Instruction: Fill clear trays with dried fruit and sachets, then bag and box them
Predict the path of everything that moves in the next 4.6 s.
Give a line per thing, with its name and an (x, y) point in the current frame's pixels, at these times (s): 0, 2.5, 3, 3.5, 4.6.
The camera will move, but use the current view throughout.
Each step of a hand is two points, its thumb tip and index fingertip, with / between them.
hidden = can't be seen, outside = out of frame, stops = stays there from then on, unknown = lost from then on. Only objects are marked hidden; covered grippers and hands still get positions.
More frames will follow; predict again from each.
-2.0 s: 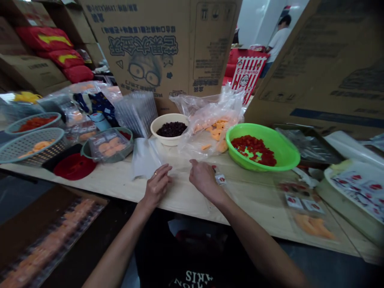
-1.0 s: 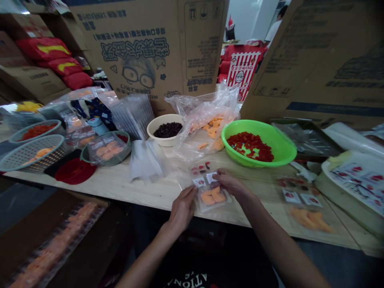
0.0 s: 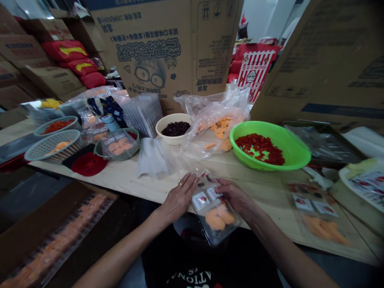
clear tray filled with dried fruit and sachets: (214, 210) hidden (118, 143) stops
clear tray filled with dried fruit and sachets: (318, 214) (318, 214) (281, 201) (228, 194) (226, 189)
clear plastic bag: (195, 174) hidden (118, 143) stops
right hand: (216, 192)/(208, 183) (279, 200)/(269, 196) (273, 198)/(275, 184) (215, 183)/(214, 173) (164, 169)/(161, 163)

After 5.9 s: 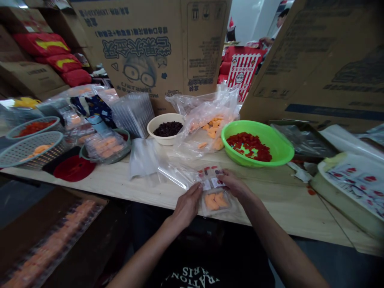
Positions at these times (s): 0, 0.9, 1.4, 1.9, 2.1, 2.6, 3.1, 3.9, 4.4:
clear tray filled with dried fruit and sachets: (214, 190) (208, 210) (198, 205) (182, 187) (186, 186) (201, 193) (210, 191) (211, 184) (210, 180)
clear plastic bag: (179, 176) (177, 172) (184, 185) (182, 181) (187, 182) (201, 190) (209, 191) (211, 184) (209, 180)
left hand: (191, 200)/(202, 185) (179, 199)/(192, 183) (199, 238)/(194, 194) (183, 210)/(183, 194) (185, 210)/(185, 213) (194, 223)/(199, 211) (197, 214)/(201, 217) (202, 216)/(210, 201) (212, 201)/(217, 193)
right hand: (213, 178)/(213, 177) (205, 188)/(197, 179) (204, 183)/(201, 180) (192, 198)/(182, 198) (195, 208)/(182, 208) (202, 224)/(191, 223) (218, 235)/(205, 233) (230, 216)/(221, 200) (232, 210)/(226, 211)

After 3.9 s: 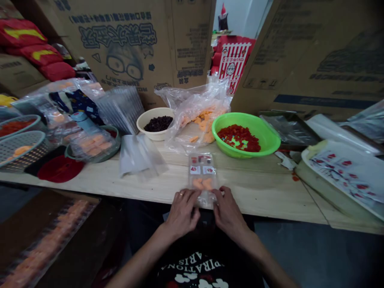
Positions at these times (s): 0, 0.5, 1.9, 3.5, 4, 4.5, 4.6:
clear tray filled with dried fruit and sachets: (93, 143) (93, 143) hidden (78, 126) (24, 187) outside outside
clear tray filled with dried fruit and sachets: (202, 177) (201, 172) (57, 123) (71, 122) (13, 182) outside outside
bagged tray of dried fruit: hidden hidden hidden (84, 131) (33, 190) outside outside
clear plastic bag: (93, 143) (93, 143) hidden (78, 126) (24, 187) outside outside
clear plastic bag: (202, 177) (201, 172) (57, 123) (71, 122) (13, 182) outside outside
left hand: (194, 207)/(202, 193) (203, 193)/(209, 185) (40, 133)/(59, 118) (78, 140)/(65, 120) unknown
right hand: (221, 206)/(212, 192) (223, 200)/(217, 201) (138, 164)/(138, 155) (84, 131)/(82, 133) unknown

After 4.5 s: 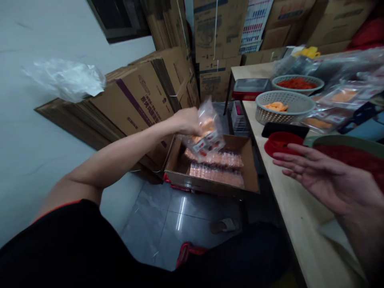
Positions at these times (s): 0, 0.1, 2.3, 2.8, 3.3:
clear tray filled with dried fruit and sachets: (202, 149) (187, 150) hidden hidden hidden
clear tray filled with dried fruit and sachets: (204, 143) (189, 144) hidden hidden hidden
bagged tray of dried fruit: (201, 154) (186, 154) hidden hidden hidden
clear plastic bag: (202, 149) (187, 150) hidden hidden hidden
clear plastic bag: (204, 143) (189, 144) hidden hidden hidden
right hand: (304, 160)/(290, 146) (286, 170)/(275, 157) (203, 170)/(197, 168) (244, 241)/(236, 217) unknown

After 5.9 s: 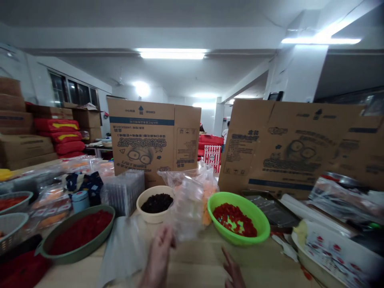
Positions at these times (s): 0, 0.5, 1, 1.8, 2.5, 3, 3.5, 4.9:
small stack of clear trays: (188, 208) (213, 244) (228, 272) (241, 266) (222, 285) (219, 268) (227, 271) hidden
empty clear tray: hidden hidden hidden hidden hidden outside (164, 286) outside
left hand: (173, 225)/(172, 240) outside/(222, 285) (235, 279)/(233, 282) (207, 274)/outside (219, 273)/(221, 286) (157, 272)/(160, 259) outside/(178, 269) outside

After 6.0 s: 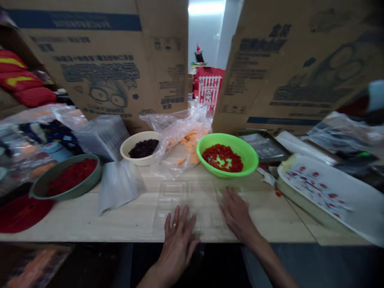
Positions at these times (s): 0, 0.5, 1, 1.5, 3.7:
empty clear tray: (172, 208) (175, 207) (175, 207) (175, 207) (153, 210)
left hand: (190, 232)/(195, 214) (157, 151)/(156, 146) unknown

